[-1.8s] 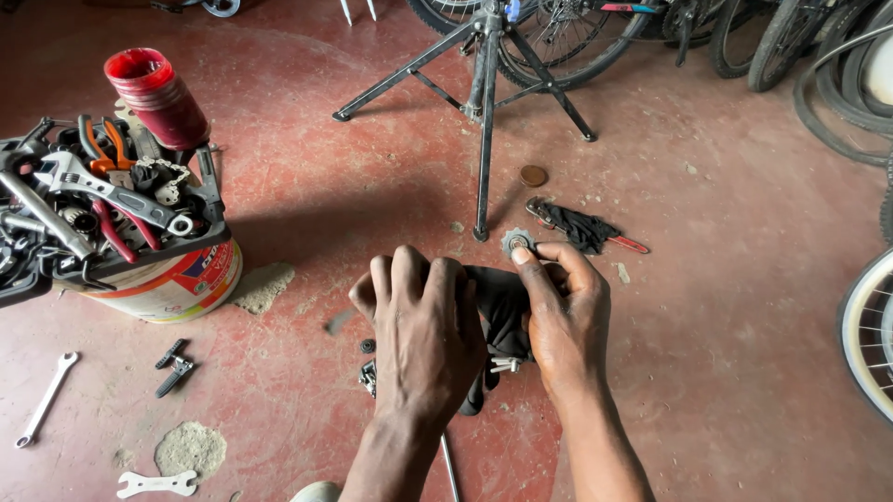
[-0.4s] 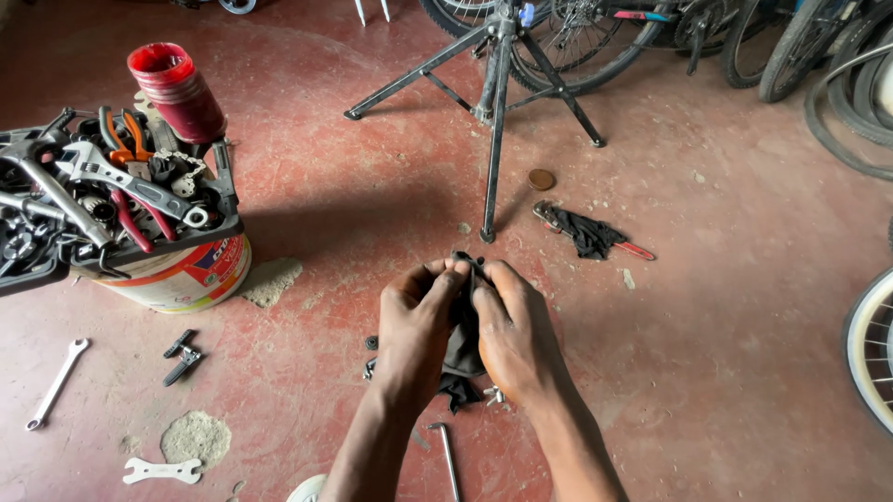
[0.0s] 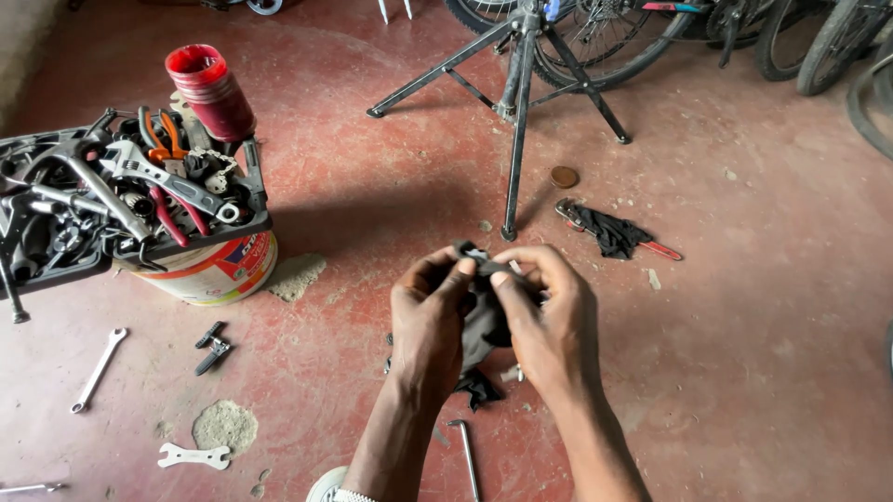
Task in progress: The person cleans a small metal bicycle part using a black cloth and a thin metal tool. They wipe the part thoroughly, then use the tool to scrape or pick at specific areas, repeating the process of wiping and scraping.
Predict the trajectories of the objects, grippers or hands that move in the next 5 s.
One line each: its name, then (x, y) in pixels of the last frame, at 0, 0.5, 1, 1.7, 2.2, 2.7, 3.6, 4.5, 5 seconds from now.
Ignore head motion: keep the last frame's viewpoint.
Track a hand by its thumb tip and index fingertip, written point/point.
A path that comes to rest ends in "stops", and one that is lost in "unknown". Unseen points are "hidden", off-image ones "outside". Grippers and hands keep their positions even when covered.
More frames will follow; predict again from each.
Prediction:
black cloth: (481, 318) (486, 307) (486, 297) (477, 299) (481, 292) (491, 312) (498, 304) (489, 364) (486, 357)
thin metal pick tool with red handle and keys: (513, 370) (497, 375) (490, 375) hidden hidden hidden (529, 354) (510, 253) (496, 258)
left hand: (471, 262)/(466, 255) (478, 269)/(484, 262) (460, 255)/(474, 271) (468, 262)/(482, 262) (459, 257)/(476, 266) (476, 261)/(491, 252) (469, 253)/(488, 253) stops
right hand: (499, 282)/(494, 266) (498, 272)/(494, 268) (482, 275)/(484, 262) (474, 275)/(480, 283) (474, 277)/(482, 291) (510, 270)/(515, 263) (508, 267)/(506, 268) (519, 262)/(510, 253) (512, 269)/(515, 268)

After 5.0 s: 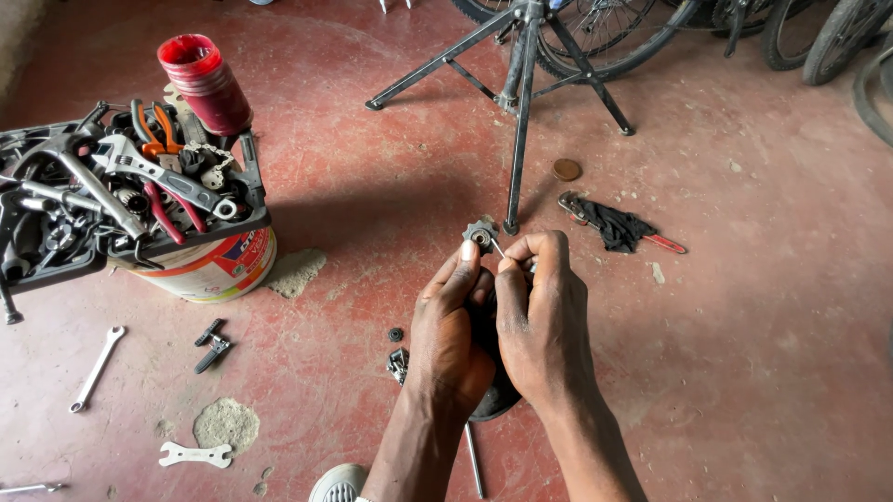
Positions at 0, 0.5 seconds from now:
black cloth: (490, 351) (495, 370)

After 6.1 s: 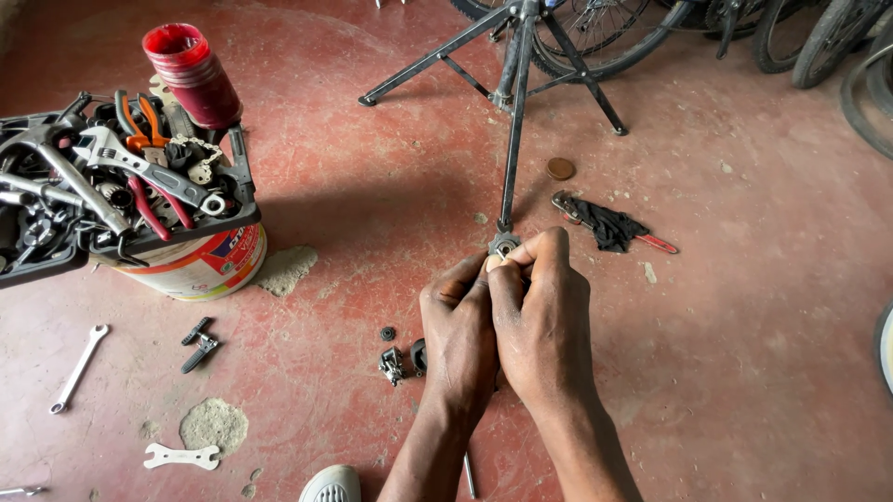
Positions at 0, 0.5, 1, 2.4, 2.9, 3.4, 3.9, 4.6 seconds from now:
small toothed jockey wheel: (504, 248) (498, 253) (492, 236) (491, 241) (497, 243) (497, 243) (492, 242) (454, 226)
black cloth: (420, 357) (422, 359) (493, 321) (490, 317) (495, 361) (496, 375) (493, 340) (479, 323)
thin metal pick tool with red handle and keys: (505, 258) (509, 259) (518, 248) (502, 250) (504, 244) (503, 247) (523, 307) (551, 387)
left hand: (478, 264)/(488, 252) (486, 258)/(496, 246) (482, 252)/(491, 242) (479, 247)/(498, 248) (497, 258)/(515, 245) (489, 253)/(507, 242) (481, 252)/(498, 242) (445, 243)/(460, 231)
right hand: (510, 264)/(520, 266) (508, 266)/(521, 272) (506, 256)/(513, 249) (513, 260)/(512, 261) (504, 256)/(518, 252) (509, 256)/(510, 256) (513, 262)/(508, 264) (491, 292)/(490, 312)

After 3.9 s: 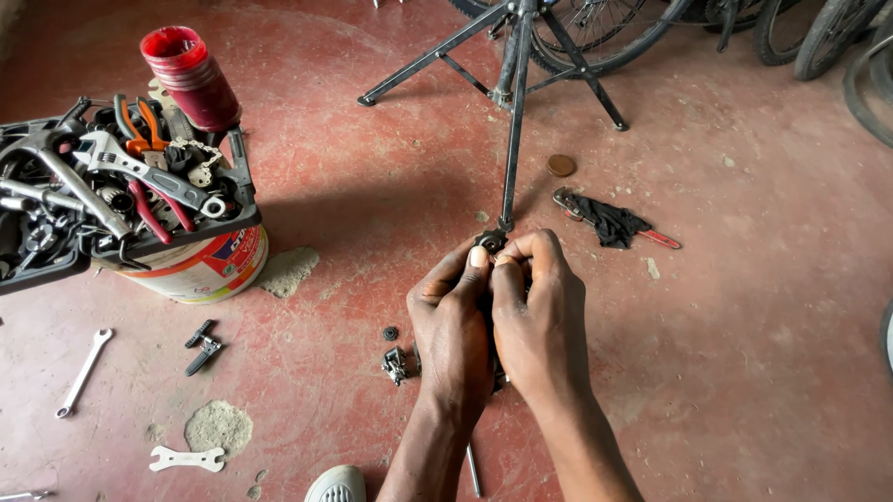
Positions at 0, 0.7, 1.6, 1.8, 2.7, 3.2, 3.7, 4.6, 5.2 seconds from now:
small toothed jockey wheel: (488, 244) (451, 228) hidden hidden hidden (479, 251) (481, 242) (468, 247) (470, 248)
black cloth: (491, 342) (476, 324) (494, 295) (498, 288) (503, 298) (496, 290) (495, 303) (482, 287) (511, 321)
thin metal pick tool with red handle and keys: (521, 308) (549, 388) (532, 275) (531, 271) (517, 343) (508, 347) (534, 322) (560, 356) (555, 358)
left hand: (478, 254)/(495, 244) (442, 245)/(456, 233) (494, 281)/(504, 270) (498, 278)/(507, 266) (496, 270)/(497, 265) (472, 263)/(480, 258) (476, 248)/(477, 245) (461, 254)/(473, 254) (461, 253)/(469, 254)
right hand: (510, 263)/(505, 266) (488, 293)/(488, 313) (501, 255)/(514, 261) (515, 257)/(526, 270) (501, 264)/(509, 272) (506, 257)/(504, 263) (526, 238)/(532, 260) (521, 278)/(536, 253) (551, 274)/(555, 286)

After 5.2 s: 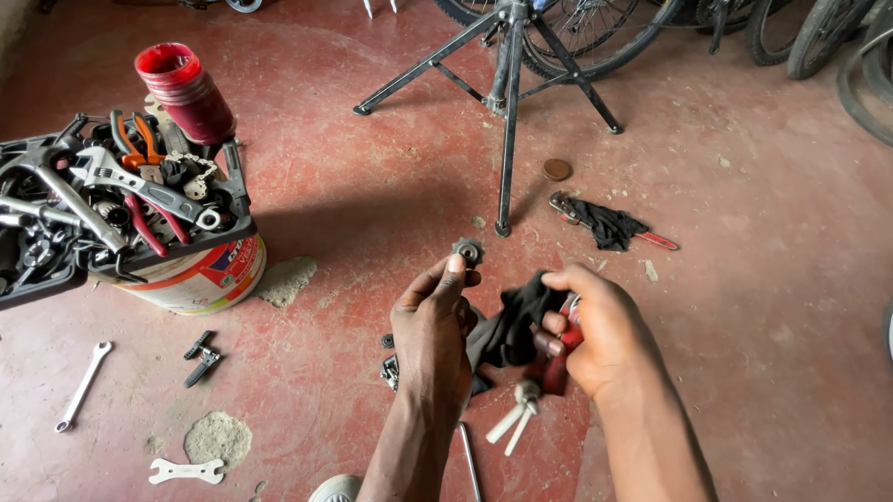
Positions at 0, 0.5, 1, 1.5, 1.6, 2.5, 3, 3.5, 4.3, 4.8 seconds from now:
small toothed jockey wheel: (467, 252) (493, 258) hidden hidden hidden hidden hidden (494, 261) hidden hidden
black cloth: (509, 325) (498, 298) (515, 296) (504, 303) (505, 302) (506, 297) (509, 300) (498, 309) (473, 293) (470, 295)
thin metal pick tool with red handle and keys: (554, 363) (535, 344) (518, 363) (519, 356) (517, 356) (505, 352) (510, 351) (508, 350) hidden hidden
left hand: (458, 258)/(467, 258) (490, 270)/(501, 270) (507, 280)/(515, 302) (491, 278)/(494, 301) (492, 278)/(496, 301) (503, 282)/(506, 287) (509, 289)/(503, 294) (500, 269)/(502, 260) (466, 260)/(478, 263) (463, 259)/(474, 261)
right hand: (549, 278)/(553, 289) (510, 275)/(508, 255) (529, 259)/(517, 284) (509, 281)/(501, 285) (509, 277)/(500, 290) (517, 265)/(503, 277) (521, 264)/(504, 278) (514, 260)/(499, 282) (519, 263)/(504, 281) (495, 269)/(487, 280)

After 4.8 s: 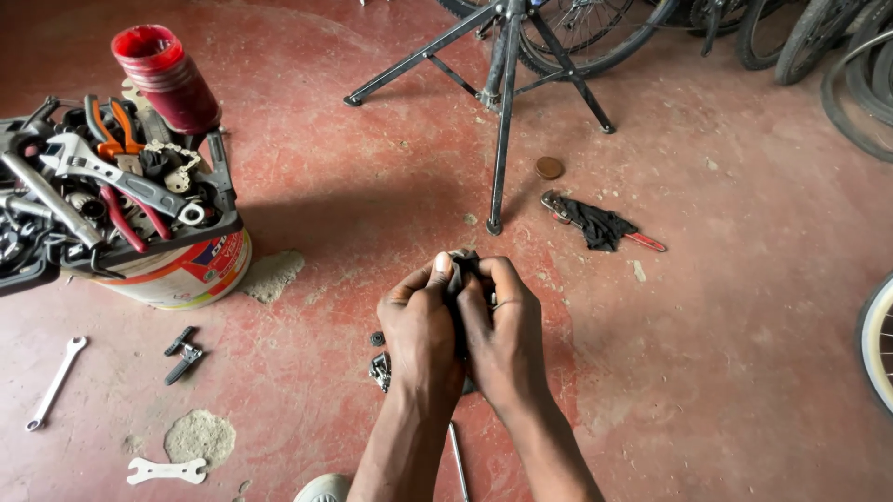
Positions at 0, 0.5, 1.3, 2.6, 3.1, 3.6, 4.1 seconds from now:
black cloth: (459, 296) (482, 291) (474, 283) (461, 312) (475, 293) (480, 291) (492, 301)
thin metal pick tool with red handle and keys: hidden (536, 285) hidden (495, 296) (496, 337) (480, 347) (492, 355)
left hand: (452, 258)/(463, 260) (454, 252)/(462, 249) (471, 257)/(473, 254) (444, 259)/(452, 262) (445, 251)/(455, 246) (466, 261)/(461, 245) (490, 273)/(489, 277)
right hand: (486, 270)/(477, 280) (512, 266)/(499, 281) (511, 253)/(503, 286) (451, 273)/(455, 281) (489, 257)/(481, 268) (478, 273)/(471, 265) (511, 245)/(491, 270)

